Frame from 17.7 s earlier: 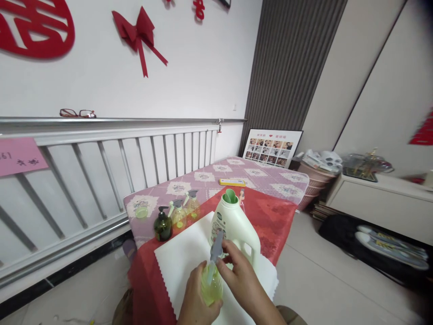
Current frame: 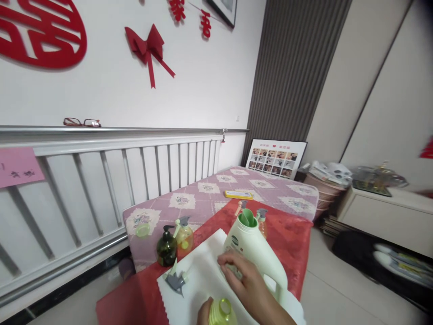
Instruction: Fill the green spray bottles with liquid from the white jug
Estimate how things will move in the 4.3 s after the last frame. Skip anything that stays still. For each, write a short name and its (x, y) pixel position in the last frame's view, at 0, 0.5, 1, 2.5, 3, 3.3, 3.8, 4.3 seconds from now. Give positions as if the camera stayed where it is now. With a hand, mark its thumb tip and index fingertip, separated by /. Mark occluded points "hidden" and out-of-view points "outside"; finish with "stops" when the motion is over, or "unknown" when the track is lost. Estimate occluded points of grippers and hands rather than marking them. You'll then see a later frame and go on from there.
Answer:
white jug with green spout: (254, 257) (252, 268) (253, 268) (296, 293) (296, 295) (296, 294) (293, 292) (293, 289)
right hand: (225, 265)/(221, 265) (272, 280)/(272, 268) (268, 283)/(268, 273) (284, 267)/(291, 268) (274, 267)/(289, 267) (269, 265)/(285, 263) (268, 266)/(280, 263) (268, 263)/(279, 257)

